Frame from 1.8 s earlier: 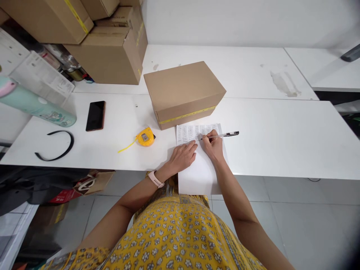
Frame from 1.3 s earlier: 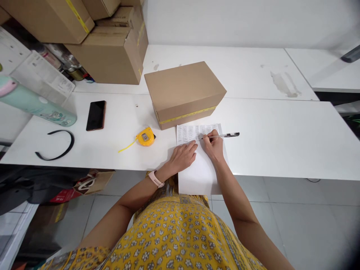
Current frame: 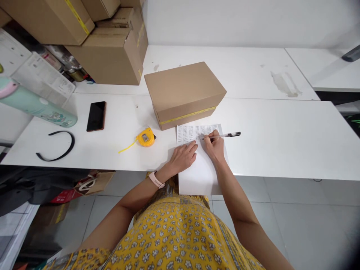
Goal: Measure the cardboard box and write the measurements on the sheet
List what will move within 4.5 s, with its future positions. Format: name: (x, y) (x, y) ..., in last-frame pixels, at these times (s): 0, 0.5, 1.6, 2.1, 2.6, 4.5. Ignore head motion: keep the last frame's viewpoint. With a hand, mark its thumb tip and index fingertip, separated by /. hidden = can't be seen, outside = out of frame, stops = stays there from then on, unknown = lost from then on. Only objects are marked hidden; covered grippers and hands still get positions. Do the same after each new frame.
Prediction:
black and clear pen: (222, 136) (222, 136) (238, 145) (242, 148) stops
yellow tape measure: (146, 138) (146, 138) (148, 137) (177, 139) (160, 113) (156, 102)
cardboard box with yellow tape stripe: (184, 95) (184, 95) (184, 95) (184, 95) (184, 95) (202, 112)
left hand: (195, 154)/(197, 146) (195, 154)/(197, 146) (154, 143)/(146, 131) (174, 142)/(177, 132) (161, 115)/(161, 109) (160, 96)/(159, 93)
right hand: (205, 136)/(209, 139) (205, 136)/(209, 139) (245, 139)/(242, 128) (203, 129)/(190, 137) (221, 84)/(218, 100) (243, 90)/(240, 101)

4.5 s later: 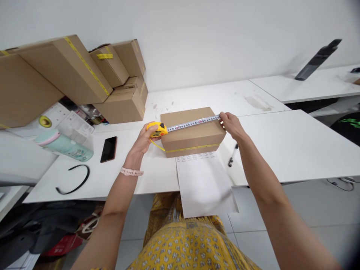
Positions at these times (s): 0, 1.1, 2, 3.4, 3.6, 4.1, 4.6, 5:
yellow tape measure: (157, 130) (143, 128) (140, 128) (139, 127) (140, 127) (143, 126) (173, 164) (185, 184)
cardboard box with yellow tape stripe: (192, 132) (175, 134) stops
left hand: (159, 125)/(159, 124) (143, 122)/(148, 124) (140, 122)/(145, 123) (139, 122)/(145, 124) (140, 122)/(146, 124) (145, 122)/(149, 123) (179, 174)/(165, 144) (189, 185)/(191, 173)
right hand: (219, 113)/(220, 121) (214, 118)/(219, 118) (215, 118)/(222, 124) (209, 119)/(212, 124) (209, 119)/(212, 121) (207, 109)/(208, 112) (180, 154)/(185, 161) (190, 102)/(191, 112)

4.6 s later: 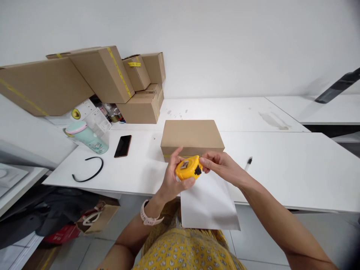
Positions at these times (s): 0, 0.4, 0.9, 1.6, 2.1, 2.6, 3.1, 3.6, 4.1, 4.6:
yellow tape measure: (189, 168) (197, 189) (208, 188) (165, 169) (157, 146) (191, 184) (196, 197) (198, 194) (198, 195) (178, 191)
cardboard box with yellow tape stripe: (192, 139) (192, 139) (192, 139) (192, 139) (196, 143) (196, 135) (196, 133) (196, 132) (196, 132) (193, 144)
left hand: (194, 178)/(182, 148) (205, 191)/(205, 180) (214, 177)/(211, 179) (176, 171)/(171, 161) (161, 142)/(160, 138) (197, 187)/(197, 173) (204, 199)/(204, 185) (206, 202)/(201, 186) (206, 203)/(201, 186) (184, 198)/(180, 179)
right hand: (198, 159)/(200, 167) (209, 111)/(208, 121) (198, 118)/(198, 123) (236, 115)/(224, 118) (220, 129)/(219, 128) (219, 119)/(211, 119) (217, 118)/(205, 114) (216, 117)/(206, 115) (217, 118)/(206, 115) (205, 139)/(208, 132)

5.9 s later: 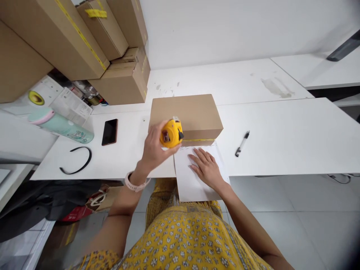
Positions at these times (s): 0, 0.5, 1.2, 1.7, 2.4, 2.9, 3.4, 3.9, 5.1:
black and clear pen: (242, 144) (242, 144) (242, 144) (248, 140) (270, 147) (211, 138) (214, 128) (213, 130) (212, 131)
yellow tape measure: (172, 133) (181, 114) (191, 97) stops
cardboard box with yellow tape stripe: (187, 119) (193, 110) (199, 103) stops
white sheet of paper with notes: (200, 170) (200, 167) (201, 163) stops
left hand: (180, 145)/(171, 123) (190, 123)/(186, 108) (195, 102)/(195, 89) (206, 152)/(207, 141) (207, 167)/(208, 151) (204, 160)/(206, 152) stops
right hand: (193, 165)/(190, 156) (192, 166)/(189, 155) (194, 162)/(191, 153) (235, 140)/(240, 139) (255, 150)/(257, 140) (204, 134)/(205, 140) (205, 134)/(208, 138) (205, 138)/(209, 142) (205, 139)/(209, 142)

